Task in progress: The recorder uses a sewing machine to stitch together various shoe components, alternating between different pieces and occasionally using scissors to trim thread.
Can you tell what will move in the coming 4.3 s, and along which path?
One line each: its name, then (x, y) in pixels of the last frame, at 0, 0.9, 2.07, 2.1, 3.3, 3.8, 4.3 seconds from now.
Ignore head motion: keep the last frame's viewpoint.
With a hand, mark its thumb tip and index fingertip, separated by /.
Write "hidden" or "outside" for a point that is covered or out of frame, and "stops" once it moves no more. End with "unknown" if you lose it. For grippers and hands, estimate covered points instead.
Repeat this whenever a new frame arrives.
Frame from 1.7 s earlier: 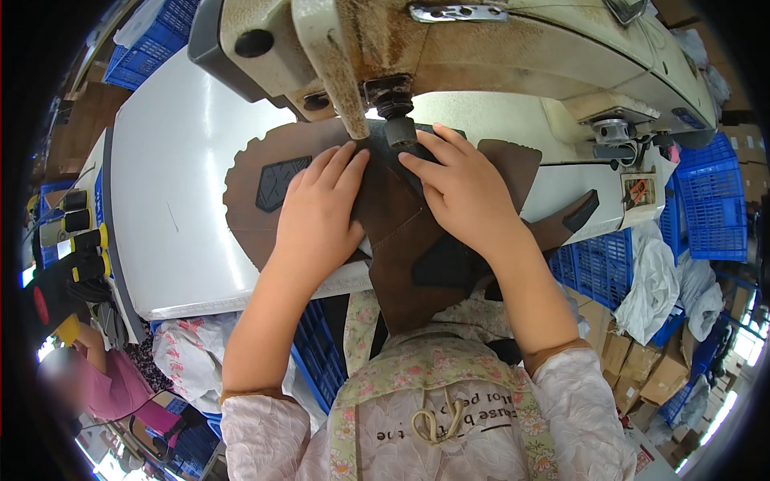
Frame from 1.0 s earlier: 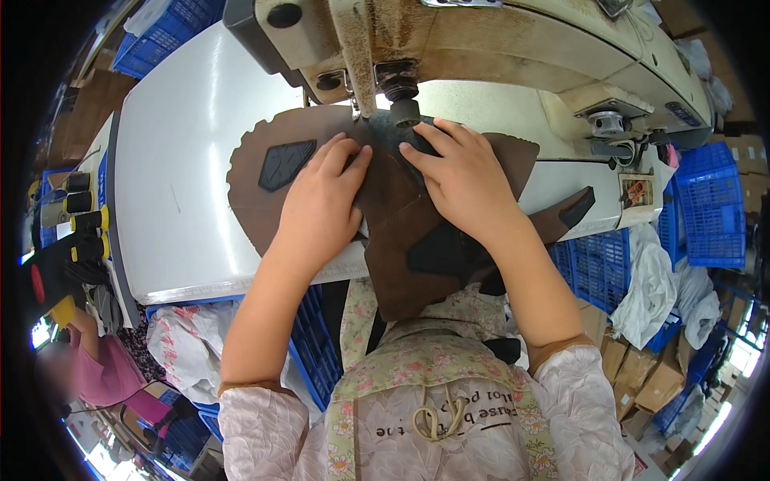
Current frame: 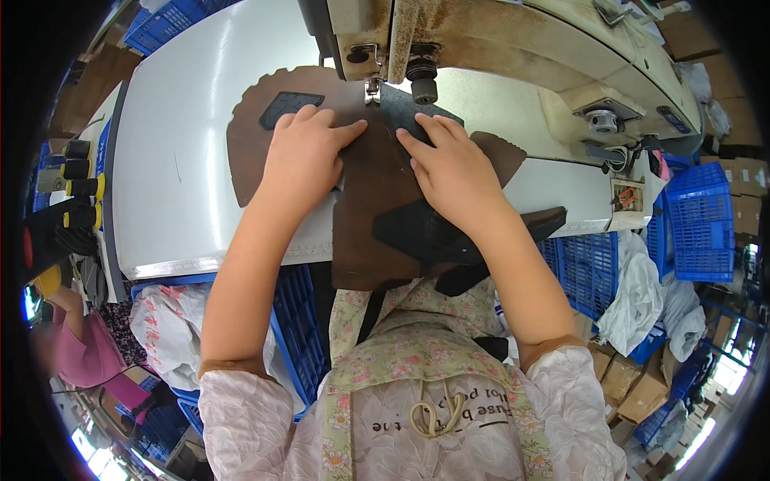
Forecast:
brown leather shoe upper with black patches: (375, 174) (361, 168) (340, 169) (336, 165) (355, 160) (356, 157) (354, 150)
left hand: (322, 153)/(360, 122) (337, 145)/(347, 114) (310, 136)/(318, 104) (310, 140)/(318, 107) (327, 146)/(341, 119) (326, 142)/(341, 116) (327, 136)/(339, 106)
right hand: (419, 160)/(405, 133) (396, 169)/(388, 142) (375, 176)/(374, 162) (376, 179)/(375, 164) (388, 183)/(392, 153) (387, 179)/(390, 150) (384, 162)/(387, 136)

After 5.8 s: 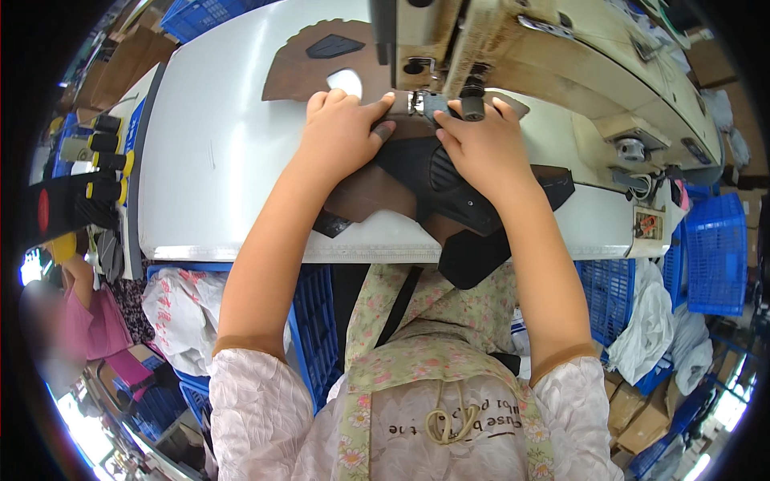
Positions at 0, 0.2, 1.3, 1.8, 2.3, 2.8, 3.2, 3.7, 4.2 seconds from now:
brown leather shoe upper with black patches: (407, 142) (404, 139) (402, 152) (402, 137) (405, 134) (385, 119) (382, 122) stops
left hand: (388, 124)/(390, 98) (384, 115)/(389, 95) (371, 100)/(380, 93) (366, 88)/(383, 77) (380, 121)/(376, 104) (413, 170)/(416, 134) (413, 170)/(426, 131) (394, 177)/(419, 142) (402, 177)/(422, 144)
right hand: (444, 131)/(442, 116) (437, 136)/(440, 123) (437, 159)/(444, 143) (433, 147)/(436, 130) (431, 140)/(438, 127) (433, 146)/(435, 130) (460, 136)/(437, 126) (464, 141)/(438, 124) (463, 141)/(439, 125)

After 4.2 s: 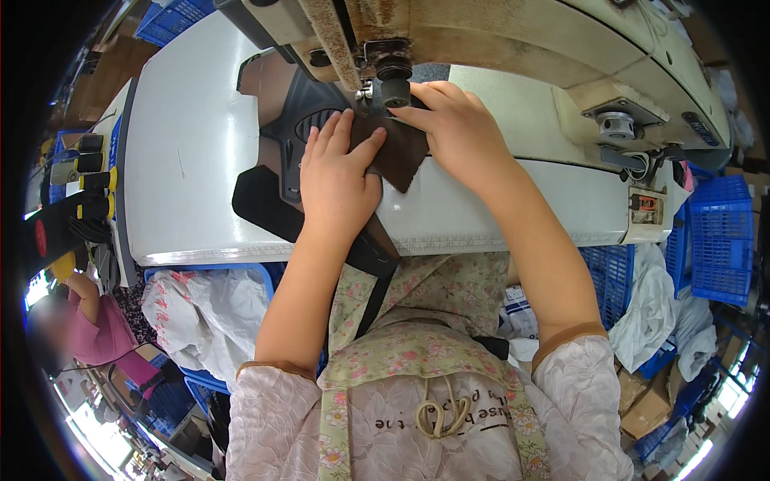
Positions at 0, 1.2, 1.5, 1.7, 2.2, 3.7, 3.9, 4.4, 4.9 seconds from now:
brown leather shoe upper with black patches: (331, 108) (328, 88) (324, 83) (322, 84) (319, 84) (353, 96) (355, 95) (342, 87) (344, 93)
left hand: (361, 167)/(380, 130) (339, 137)/(371, 105) (340, 137)/(371, 105) (341, 139)/(373, 106) (350, 139)/(375, 108) (319, 119)/(361, 109) (316, 116)/(358, 106) (347, 144)/(369, 108) (336, 141)/(358, 112)
right hand: (426, 123)/(398, 107) (423, 115)/(394, 90) (425, 117)/(395, 91) (425, 115)/(396, 90) (430, 111)/(392, 88) (506, 91)/(502, 68) (511, 113)/(502, 77) (409, 147)/(399, 106) (402, 128)/(379, 106)

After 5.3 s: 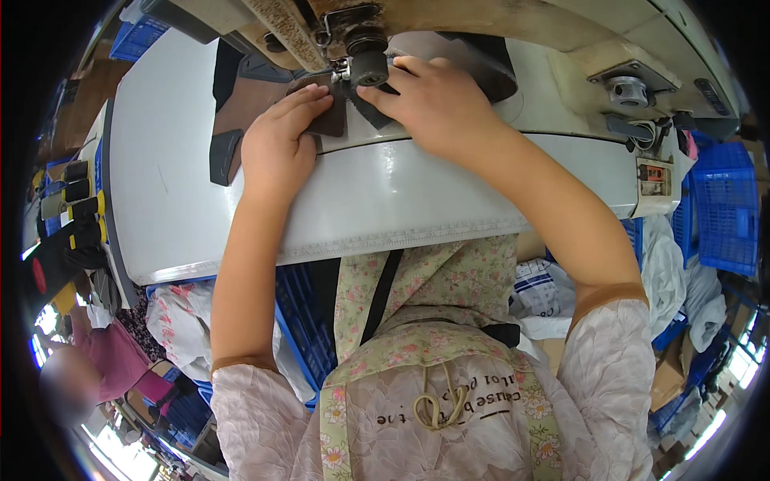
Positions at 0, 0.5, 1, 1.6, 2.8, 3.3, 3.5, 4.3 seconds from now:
left hand: (290, 135)/(325, 99) (289, 135)/(324, 99) (298, 130)/(328, 101) (302, 129)/(328, 100) (294, 117)/(321, 95) (287, 132)/(316, 103) (284, 123)/(318, 96) (286, 112)/(317, 87)
right hand: (397, 107)/(366, 89) (410, 101)/(365, 90) (406, 106)/(373, 90) (404, 107)/(373, 88) (409, 122)/(382, 101) (397, 130)/(389, 115) (393, 126)/(393, 114) (389, 119)/(387, 109)

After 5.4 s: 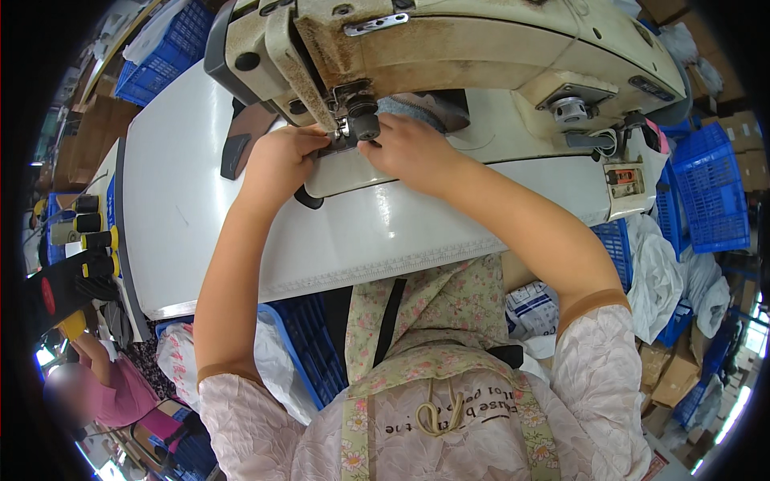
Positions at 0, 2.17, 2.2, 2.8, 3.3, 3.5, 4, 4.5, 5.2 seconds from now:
brown leather shoe upper with black patches: (391, 111) (397, 106) (398, 106) (398, 106) (368, 110) (370, 109) (377, 111) (255, 116) (229, 117)
orange-handled thread snips: (624, 178) (624, 178) (624, 178) (624, 178) (624, 178) (620, 183) (549, 227) (282, 166) (368, 250)
left hand: (305, 157)/(325, 138) (310, 138)/(329, 125) (309, 138)/(329, 125) (299, 146)/(315, 129) (275, 142)/(300, 123) (273, 143)/(300, 122) (310, 144)/(321, 127) (347, 144)/(341, 127) (267, 164)/(265, 139)

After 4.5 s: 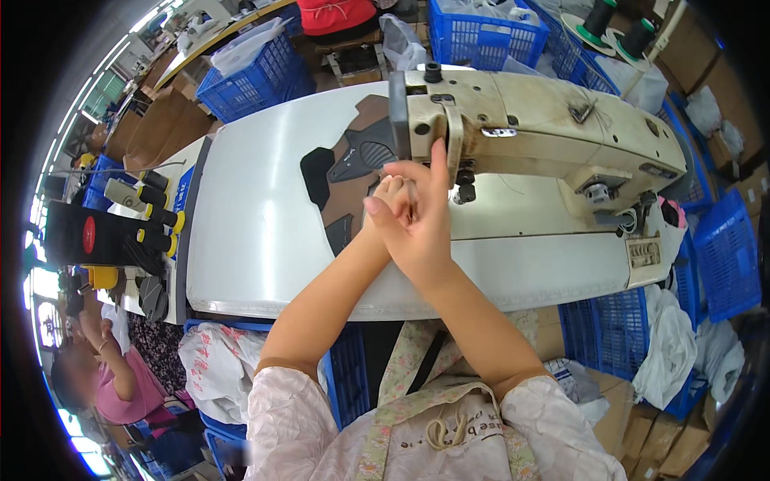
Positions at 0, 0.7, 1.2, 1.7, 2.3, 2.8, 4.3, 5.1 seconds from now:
brown leather shoe upper with black patches: (361, 162) (337, 156) (326, 159) (329, 159) (316, 172) stops
orange-handled thread snips: (409, 204) (455, 277) (394, 223) (371, 194) (486, 248) (640, 257) (655, 263) (655, 263)
left hand: (424, 205)/(420, 190) (353, 206)/(355, 185) (338, 202)/(339, 181) (337, 202)/(340, 181) (321, 210)/(331, 187) (500, 444)/(509, 431) outside/(645, 479) outside
right hand: (369, 206)/(433, 147) (429, 284)/(431, 242) (398, 235)/(399, 212) (381, 202)/(381, 198) (486, 266)/(483, 239) (635, 264)/(636, 246) unknown

